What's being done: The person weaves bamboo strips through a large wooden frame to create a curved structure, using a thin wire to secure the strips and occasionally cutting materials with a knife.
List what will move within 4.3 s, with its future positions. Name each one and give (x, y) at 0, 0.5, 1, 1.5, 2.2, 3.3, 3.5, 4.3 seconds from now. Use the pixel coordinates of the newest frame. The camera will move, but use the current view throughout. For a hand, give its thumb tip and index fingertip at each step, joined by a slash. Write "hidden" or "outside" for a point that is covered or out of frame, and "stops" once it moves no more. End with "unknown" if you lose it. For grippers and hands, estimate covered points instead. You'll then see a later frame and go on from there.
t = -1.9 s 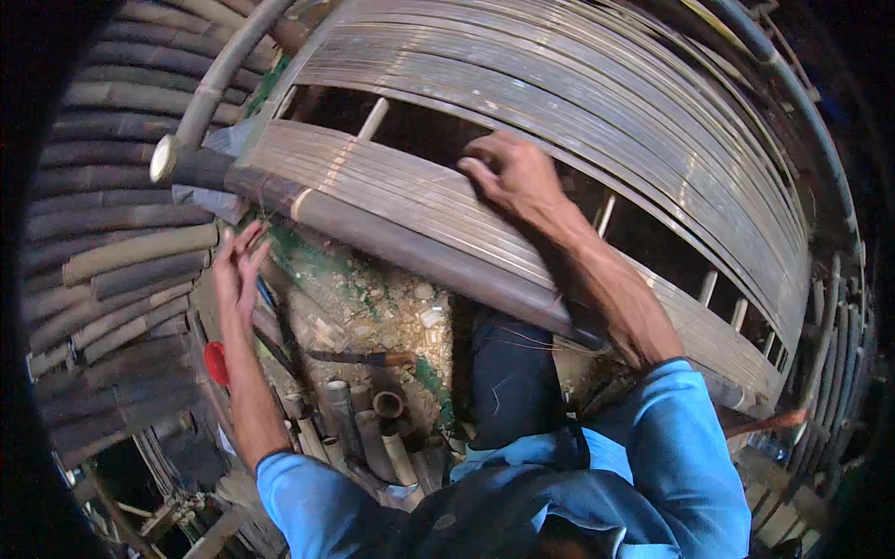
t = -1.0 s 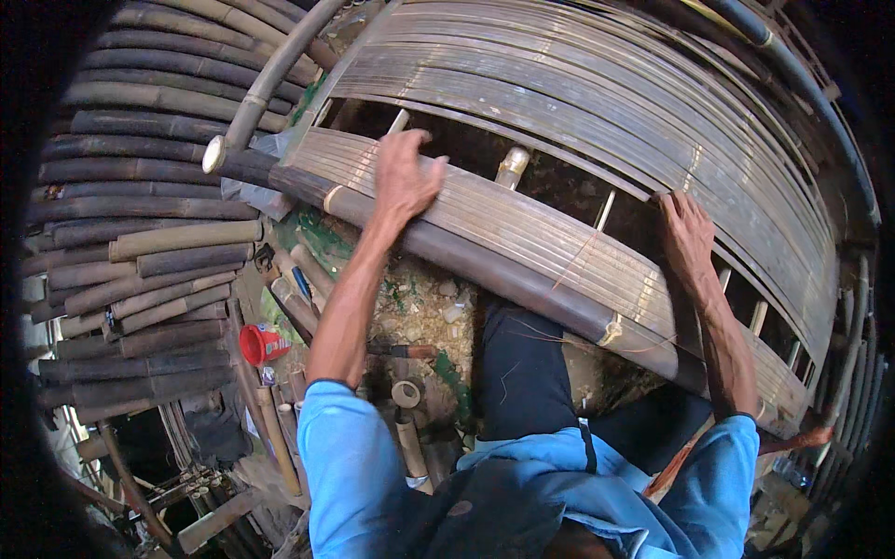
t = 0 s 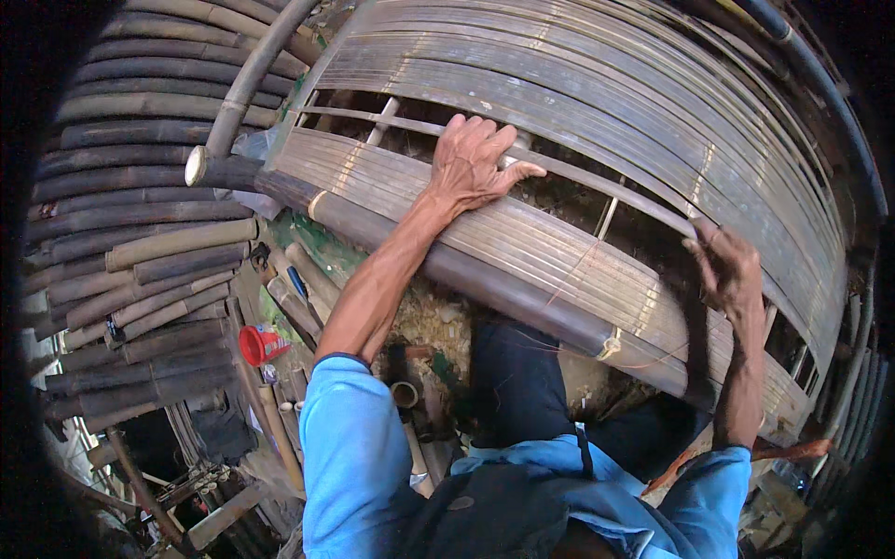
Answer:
long thin bamboo strip: (562, 169) (575, 214) (669, 254) (663, 277) (636, 262) (551, 207) stops
thin copper wire: hidden hidden hidden hidden hidden (346, 170) (323, 202) (394, 131)
left hand: (539, 178)/(501, 150) (529, 203)/(498, 167) (597, 226)/(588, 198) (587, 225)/(556, 210) (609, 242)/(585, 222) (318, 212)/(314, 208) (273, 245)/(282, 250) (383, 124)/(392, 114)
right hand: (686, 246)/(690, 220) (681, 284)/(689, 248) (778, 324)/(781, 327) (771, 335)/(766, 350) (776, 327)/(778, 326) (429, 142)/(442, 143) (431, 146)/(446, 152) (412, 138)/(416, 132)

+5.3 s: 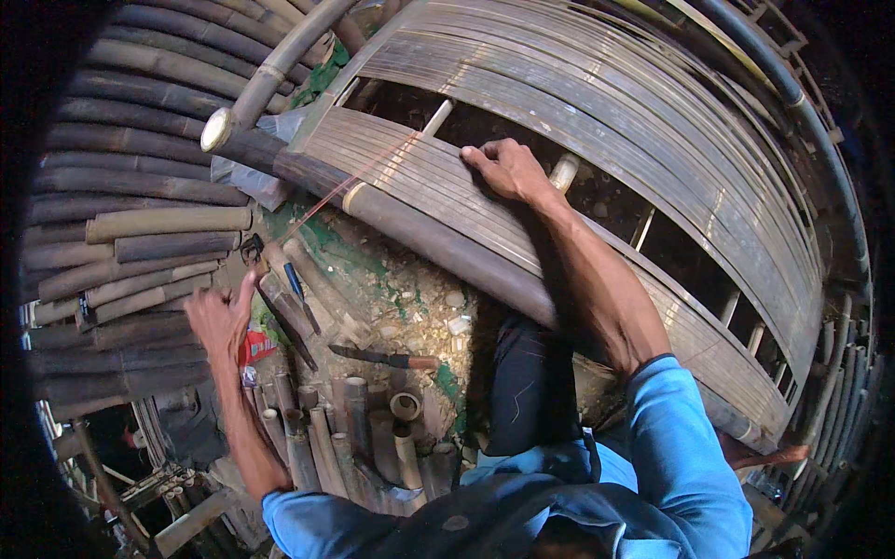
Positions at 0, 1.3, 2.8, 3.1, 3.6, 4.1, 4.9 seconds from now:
thin copper wire: (343, 189) (377, 182) hidden hidden hidden hidden hidden
thin copper wire: hidden hidden (477, 234) (544, 212) (577, 212) (580, 195) (665, 223)
left hand: (253, 270)/(229, 295) (344, 213)/(344, 222) (296, 237)/(317, 243) (557, 181)/(560, 168) (617, 209)/(620, 188) (600, 236)/(603, 199) (648, 205)/(646, 212)
right hand: (464, 151)/(476, 159) (468, 157)/(483, 176) (658, 274)/(658, 275) (637, 241)/(639, 223) (651, 232)/(643, 236) (679, 248)/(670, 247) (800, 278)/(797, 253)

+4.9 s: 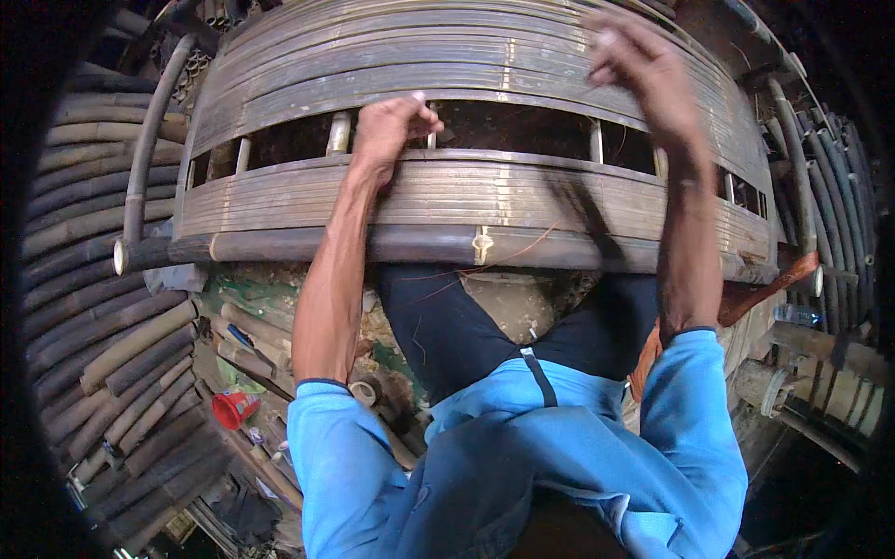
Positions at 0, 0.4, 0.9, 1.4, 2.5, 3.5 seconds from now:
thin copper wire: (503, 109) (531, 115) (321, 249) (402, 198) (402, 198) hidden
thin copper wire: (531, 243) (531, 243) (531, 243) (531, 243) (531, 243) (566, 174)
left hand: (416, 104)/(427, 111) (461, 169)/(457, 151) (178, 430)/(203, 446) (330, 286)/(298, 278) (302, 283)/(295, 294) (407, 137)/(397, 142)
right hand: (605, 45)/(588, 27) (685, 40)/outside (487, 150)/(500, 152) (491, 156)/(512, 161) (596, 155)/(603, 152) (607, 189)/(598, 177)

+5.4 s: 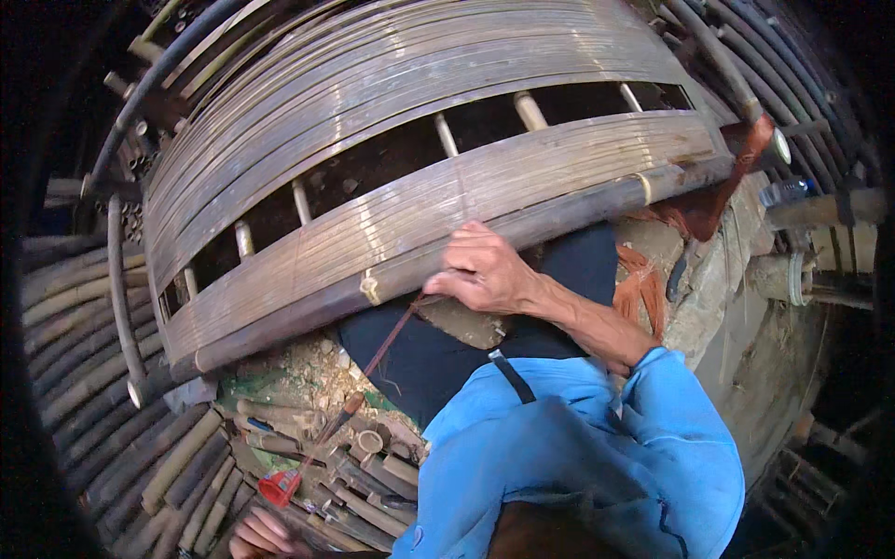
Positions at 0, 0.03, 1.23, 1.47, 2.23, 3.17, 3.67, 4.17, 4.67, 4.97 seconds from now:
long thin bamboo strip: (357, 138) (357, 138) (357, 138) (357, 138) (357, 138) (357, 138) (357, 138) (357, 138) (357, 138) (447, 111)
thin copper wire: (399, 328) (396, 325) (481, 191) (481, 191) (481, 191) (481, 191) (481, 191) (481, 191) (481, 191) hidden
thin copper wire: hidden hidden (642, 148) (661, 141) (658, 94) (623, 104) (679, 244) (692, 251) (688, 270) hidden
left hand: outside outside (643, 207)/(626, 164) (654, 169)/(645, 164) (646, 99)/(640, 104) (617, 113)/(610, 107) (700, 321)/(688, 315) (709, 382)/(694, 368) (707, 388)/(693, 375) (472, 128)/(463, 111)
right hand: (429, 295)/(465, 277) (430, 294)/(465, 275) (634, 152)/(635, 162) (670, 123)/(659, 118) (679, 104)/(667, 101) (633, 105)/(630, 108) (662, 201)/(646, 198) unknown

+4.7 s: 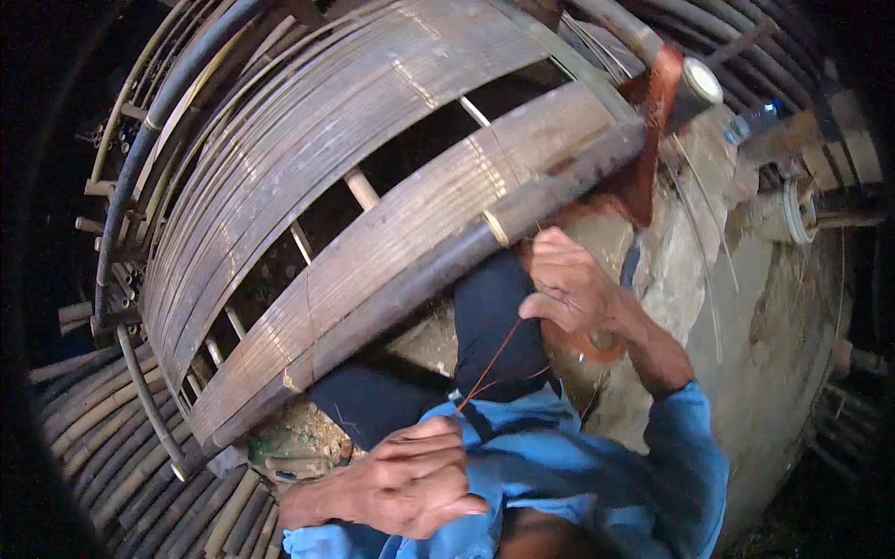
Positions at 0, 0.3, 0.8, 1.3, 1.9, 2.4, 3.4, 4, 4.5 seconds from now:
long thin bamboo strip: (315, 193) (314, 199) (272, 273) (271, 264) (292, 290) (297, 295) (296, 308) (245, 334) (279, 306)
left hand: (470, 507)/(451, 494) (295, 251)/(280, 243) (298, 245)/(288, 241) (278, 258)/(258, 268) (288, 290)/(270, 311) (284, 296)/(267, 321) (224, 398)/(219, 397) (176, 414)/(169, 425) (206, 382)/(202, 387)
right hand: (519, 313)/(564, 294) (607, 266)/(619, 251) (433, 172)/(426, 144) (355, 175)/(376, 153) (374, 183)/(392, 159) (388, 175)/(408, 151) (371, 217)/(394, 189) (357, 226)/(358, 208) (421, 201)/(437, 189)

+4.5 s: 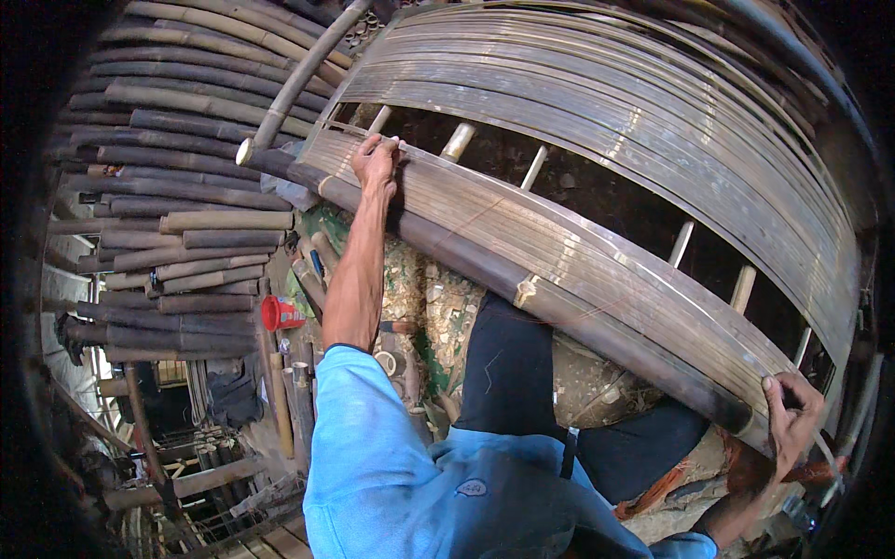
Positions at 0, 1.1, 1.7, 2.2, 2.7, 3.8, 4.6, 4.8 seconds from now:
long thin bamboo strip: (587, 224) (588, 222) (631, 229) (660, 241) (656, 240) (632, 233) (654, 244) (640, 236)
left hand: (395, 139)/(380, 134) (391, 140)/(377, 136) (527, 177)/(522, 141) (565, 193)/(557, 181) (561, 191)/(553, 177) (584, 210)/(558, 212) (608, 217)/(588, 201) (601, 211)/(575, 203)
right hand: (772, 381)/(778, 387) (762, 356)/(777, 357) (775, 308)/(792, 301) (804, 334)/(800, 347) (795, 331)/(794, 345) (816, 355)/(813, 368) (812, 360)/(807, 372) (807, 359)/(802, 378)

